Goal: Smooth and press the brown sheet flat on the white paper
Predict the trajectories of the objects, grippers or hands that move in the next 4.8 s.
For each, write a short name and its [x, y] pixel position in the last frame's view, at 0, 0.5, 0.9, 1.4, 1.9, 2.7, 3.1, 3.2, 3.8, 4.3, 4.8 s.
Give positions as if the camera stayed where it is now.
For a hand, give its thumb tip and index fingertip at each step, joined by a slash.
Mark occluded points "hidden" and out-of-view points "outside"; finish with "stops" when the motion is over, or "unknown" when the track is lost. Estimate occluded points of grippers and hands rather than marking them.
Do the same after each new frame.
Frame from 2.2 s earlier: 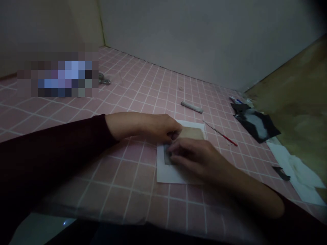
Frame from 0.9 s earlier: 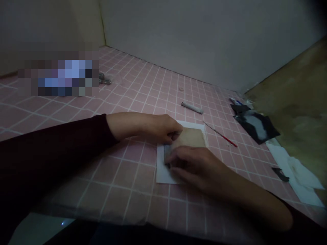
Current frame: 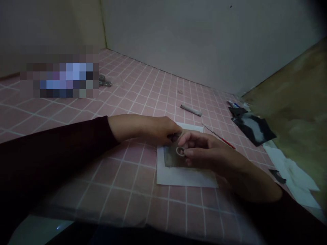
small metal ring: [180, 151] [186, 149] [187, 149] [184, 145] [176, 155] [180, 162] [203, 133] stops
left hand: [171, 144]/[176, 145] [170, 143]/[174, 145] [169, 142]/[173, 145] [170, 143]/[173, 144] [171, 143]/[170, 143] [172, 145]/[171, 143] [169, 149]/[171, 143] [169, 148]/[170, 142] [172, 144]/[171, 141] [173, 143]/[177, 132] [175, 141]/[177, 131]
right hand: [185, 153]/[181, 148] [188, 151]/[183, 144] [187, 150]/[183, 145] [185, 147]/[189, 148] [179, 159]/[177, 159] [186, 163]/[181, 165] [205, 133]/[204, 133] [207, 132]/[205, 131] [207, 134]/[205, 132] [205, 134]/[204, 133] [202, 134]/[200, 132]

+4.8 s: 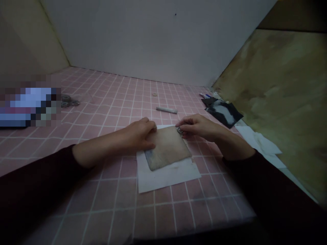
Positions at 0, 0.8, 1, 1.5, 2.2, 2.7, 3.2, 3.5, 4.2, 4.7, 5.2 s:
small metal ring: [180, 131] [180, 129] [180, 130] [168, 159] [152, 164] [152, 165] hidden hidden hidden hidden hidden
left hand: [155, 145]/[156, 134] [153, 146]/[159, 135] [153, 146]/[159, 135] [152, 148]/[154, 144] [155, 149]/[153, 144] [155, 149]/[153, 145] [152, 150]/[156, 143] stops
right hand: [179, 131]/[177, 130] [178, 130]/[177, 128] [178, 130]/[177, 128] [176, 156]/[176, 158] [155, 163]/[155, 164] [155, 164]/[154, 164] [154, 173]/[152, 179] [159, 169]/[156, 175] [156, 169]/[155, 177] [154, 169]/[156, 177] [154, 171]/[154, 180]

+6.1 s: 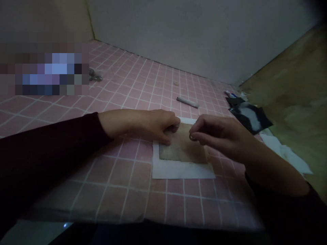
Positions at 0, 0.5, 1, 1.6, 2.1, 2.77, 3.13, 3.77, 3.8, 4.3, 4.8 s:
small metal ring: [192, 137] [188, 140] hidden hidden hidden hidden hidden hidden hidden hidden [172, 148]
right hand: [193, 138]/[193, 140] [190, 141]/[190, 142] [170, 158]/[168, 164] [169, 159]/[167, 168] [175, 161]/[176, 169] [169, 160]/[167, 168] [174, 162]/[168, 170] [176, 161]/[176, 168] [174, 160]/[174, 168] [171, 159]/[169, 167] [172, 147]/[172, 149]

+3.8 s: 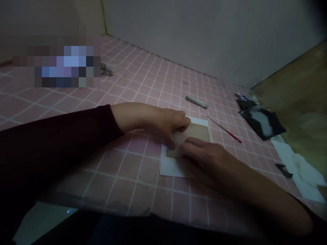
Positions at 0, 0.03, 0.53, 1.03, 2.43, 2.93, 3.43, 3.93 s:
right hand: [185, 159]/[185, 166] [183, 159]/[183, 166] [179, 157]/[177, 165] [183, 144]/[183, 147] [178, 157]/[174, 164] [187, 158]/[186, 162] [181, 157]/[179, 164] [182, 157]/[179, 162]

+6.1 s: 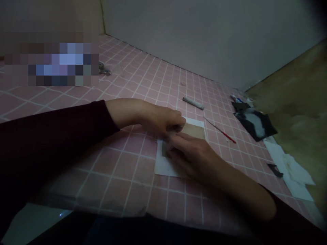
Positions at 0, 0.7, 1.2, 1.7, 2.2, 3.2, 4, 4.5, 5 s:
right hand: [170, 151]/[171, 158] [171, 148]/[171, 156] [169, 149]/[170, 156] [169, 150]/[169, 157] [172, 155]/[172, 161] [174, 157]/[173, 163] [172, 147]/[173, 155] [176, 146]/[178, 153] [169, 148]/[170, 155]

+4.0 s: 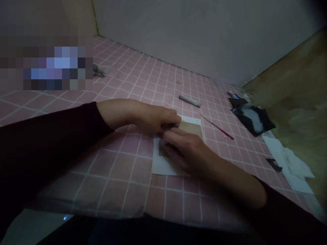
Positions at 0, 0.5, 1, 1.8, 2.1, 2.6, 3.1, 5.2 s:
right hand: [169, 146]/[171, 154] [173, 145]/[175, 152] [166, 148]/[168, 154] [170, 145]/[171, 152] [169, 148]/[171, 155] [173, 140]/[174, 146] [167, 146]/[169, 153] [189, 131]/[189, 134]

